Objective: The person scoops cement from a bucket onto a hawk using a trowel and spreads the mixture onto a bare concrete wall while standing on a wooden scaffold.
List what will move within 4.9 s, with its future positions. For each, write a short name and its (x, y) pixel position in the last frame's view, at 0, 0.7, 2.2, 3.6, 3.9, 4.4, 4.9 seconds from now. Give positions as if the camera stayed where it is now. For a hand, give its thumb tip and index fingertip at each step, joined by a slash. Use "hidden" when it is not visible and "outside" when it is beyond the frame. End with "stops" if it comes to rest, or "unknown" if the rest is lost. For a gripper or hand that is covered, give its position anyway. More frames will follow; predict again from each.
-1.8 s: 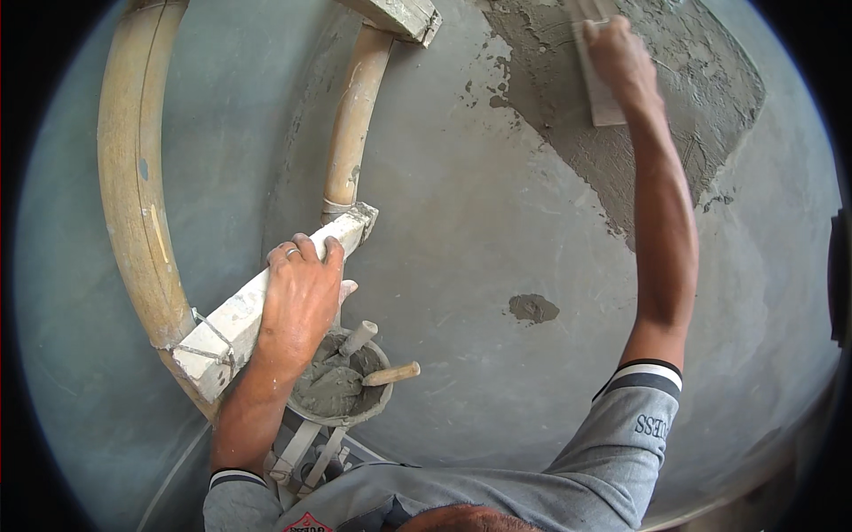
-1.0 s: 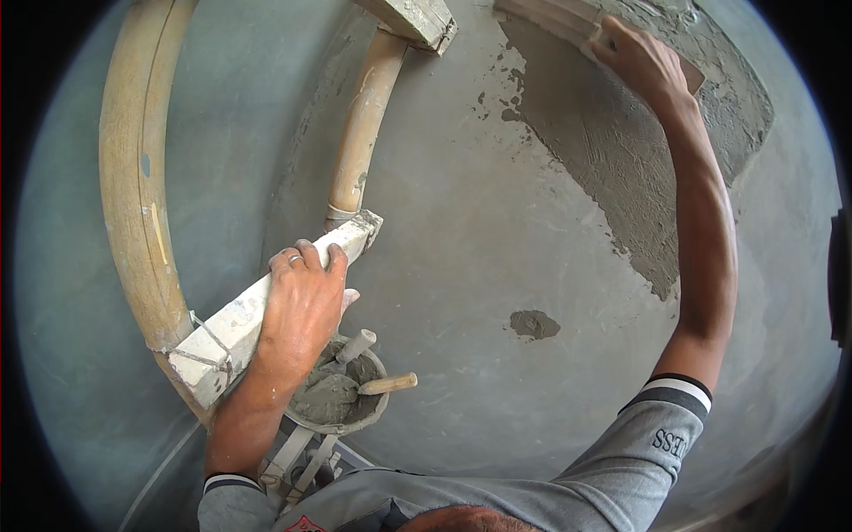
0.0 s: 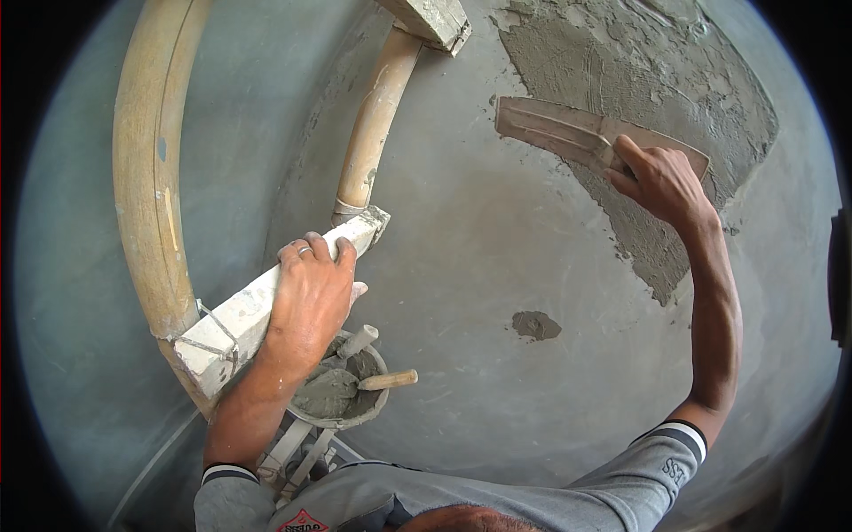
flat rectangular plastering float: (602, 141) (542, 36) (571, 25) (313, 354) (287, 367) (283, 378) (287, 393)
left hand: (353, 288)/(336, 240) (351, 288)/(334, 241) (354, 288)/(338, 242) (329, 384)/(308, 366) (297, 399)/(279, 377) (268, 411)/(260, 385) (273, 406)/(271, 390)
right hand: (613, 164)/(629, 157) (529, 23)/(549, 36) (561, 10)/(574, 21) (338, 407)/(334, 376) (410, 367)/(411, 344) (391, 386)/(385, 375) (385, 386)/(383, 385)

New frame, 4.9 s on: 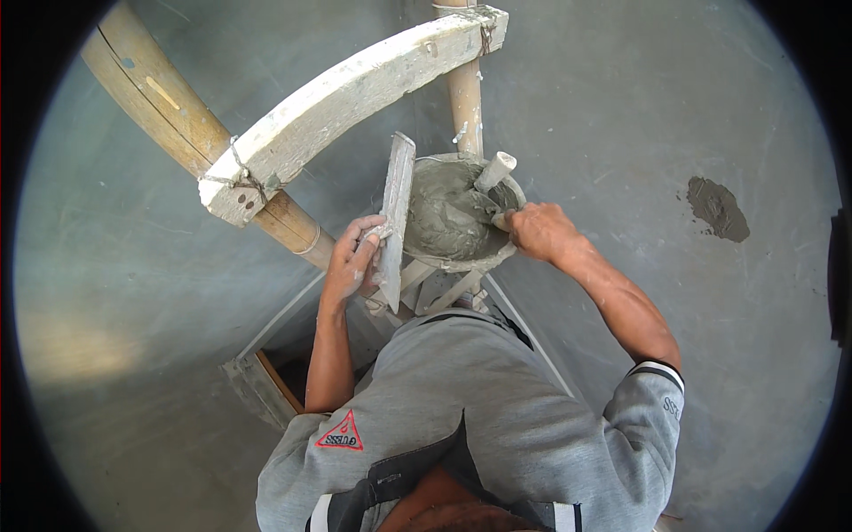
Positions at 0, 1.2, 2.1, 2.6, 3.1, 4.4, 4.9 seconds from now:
flat rectangular plastering float: (395, 221) (397, 220) (418, 230) (442, 224) (555, 195) hidden hidden
wooden-handled pointed trowel: (490, 219) (513, 218) (508, 232) (491, 230) hidden (481, 228) (481, 228)
left hand: (375, 234)/(380, 217) (384, 230)/(381, 218) (409, 226)/(433, 222) (418, 221)/(447, 217) (533, 191)/(549, 173) unknown
right hand: (520, 231)/(520, 229) (563, 254)/(559, 242) (538, 290)/(545, 268) (527, 249)/(521, 229) (559, 283)/(559, 251) unknown

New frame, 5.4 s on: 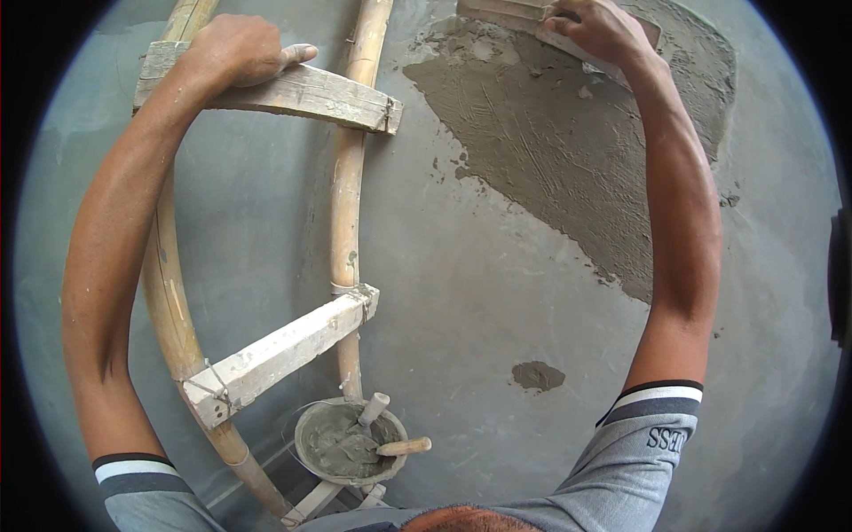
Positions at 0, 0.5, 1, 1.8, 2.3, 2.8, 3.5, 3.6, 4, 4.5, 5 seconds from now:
flat rectangular plastering float: (559, 27) outside (512, 51) (551, 44) (584, 6) (502, 52) (528, 62) (534, 45) (599, 12) (481, 50) (479, 60)
right hand: (559, 21)/(566, 16) outside (494, 48)/(504, 36) (568, 69)/(567, 43) (565, 4)/outside (491, 49)/(498, 32) (530, 79)/(533, 58) (532, 60)/(535, 41) (563, 1)/outside (457, 42)/(469, 33) (453, 73)/(454, 48)

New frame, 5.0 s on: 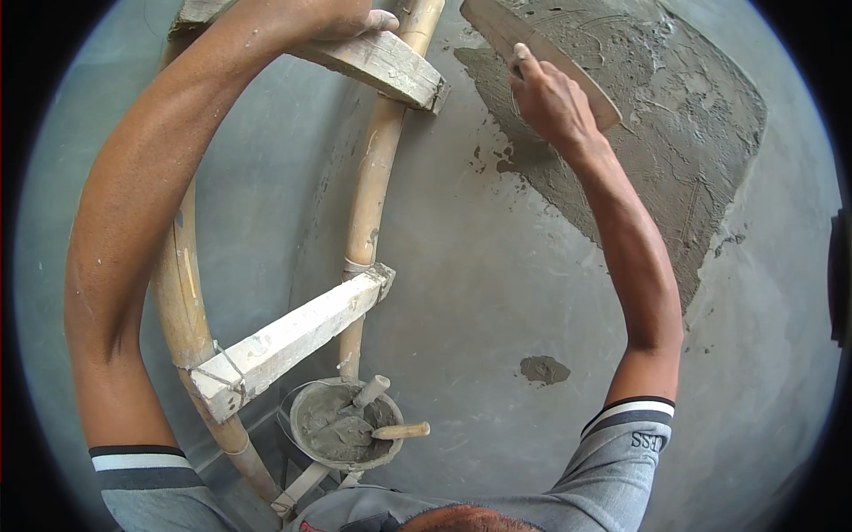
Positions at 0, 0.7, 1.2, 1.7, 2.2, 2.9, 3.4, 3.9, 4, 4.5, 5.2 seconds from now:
flat rectangular plastering float: (541, 61) (523, 54) (534, 54) (611, 19) (483, 53) (491, 69) (538, 23) (568, 20) (610, 24) (547, 78) (593, 44)
left hand: (384, 24)/(314, 17) (383, 23)/(345, 7) (379, 28)/(314, 13) (388, 27)/(321, 16) (390, 28)/(326, 15) (389, 29)/(328, 15) (381, 23)/(318, 10) (388, 29)/(328, 15) stops
right hand: (514, 67)/(517, 42) (496, 41)/(506, 30) (499, 54)/(511, 35) (575, 12)/(590, 2) (461, 62)/(472, 37) (468, 86)/(487, 56) (507, 14)/(527, 5) (542, 10)/(560, 5) (574, 14)/(588, 8) (545, 92)/(535, 62) (571, 50)/(579, 29)

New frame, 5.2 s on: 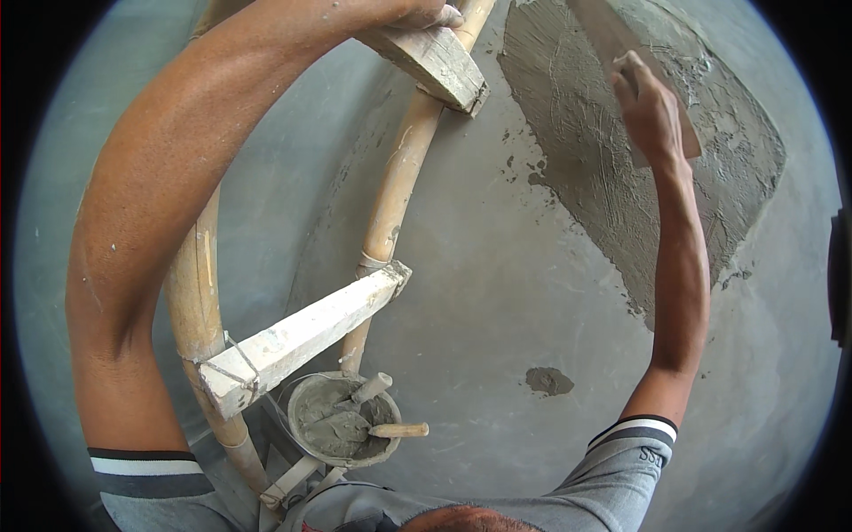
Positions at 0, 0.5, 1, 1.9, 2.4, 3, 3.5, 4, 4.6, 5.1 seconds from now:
flat rectangular plastering float: (636, 73) (579, 79) (674, 62) (578, 115) (657, 90) (697, 125) (736, 125) (624, 129) (612, 178) (704, 100)
left hand: (445, 22)/outside (450, 24)/outside (448, 31)/(386, 4) (441, 22)/outside (440, 21)/(369, 0) (433, 20)/(359, 0) (437, 22)/(359, 3) (441, 26)/(364, 4) (439, 18)/outside (439, 22)/outside
right hand: (615, 75)/(624, 56) (559, 93)/(561, 67) (642, 42)/(653, 37) (554, 126)/(557, 114) (635, 68)/(652, 56) (690, 106)/(701, 90) (736, 101)/(744, 96) (636, 117)/(634, 101) (610, 184)/(608, 157) (703, 75)/(713, 72)

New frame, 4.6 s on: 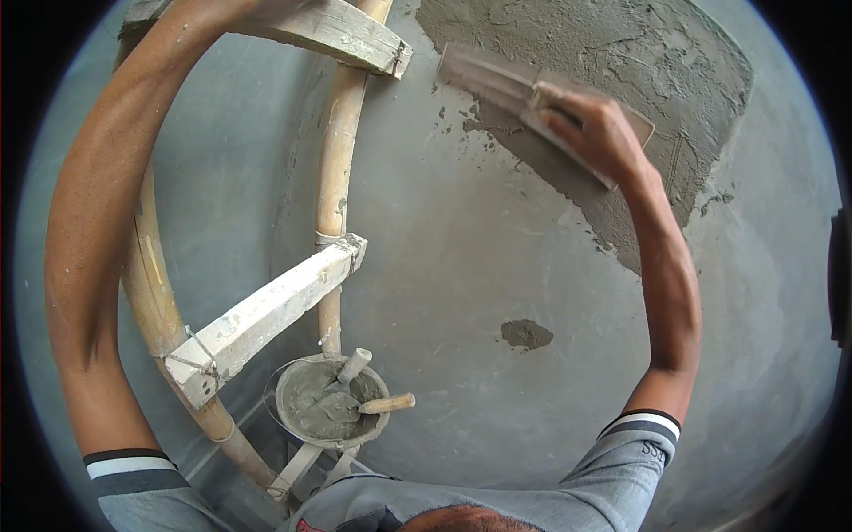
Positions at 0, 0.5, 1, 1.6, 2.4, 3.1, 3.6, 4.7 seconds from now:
flat rectangular plastering float: (549, 109) (646, 21) (504, 107) (579, 45) (509, 58) (723, 120) (505, 189) (441, 6)
left hand: outside/(246, 1) outside (321, 0)/(251, 2) outside outside outside (524, 278)/(495, 254) outside/(425, 0)
right hand: (547, 115)/(541, 88) outside (509, 96)/(511, 81) (575, 42)/(575, 19) (494, 71)/(495, 66) (713, 103)/(735, 94) (484, 261)/(506, 240) (679, 382)/(692, 371)

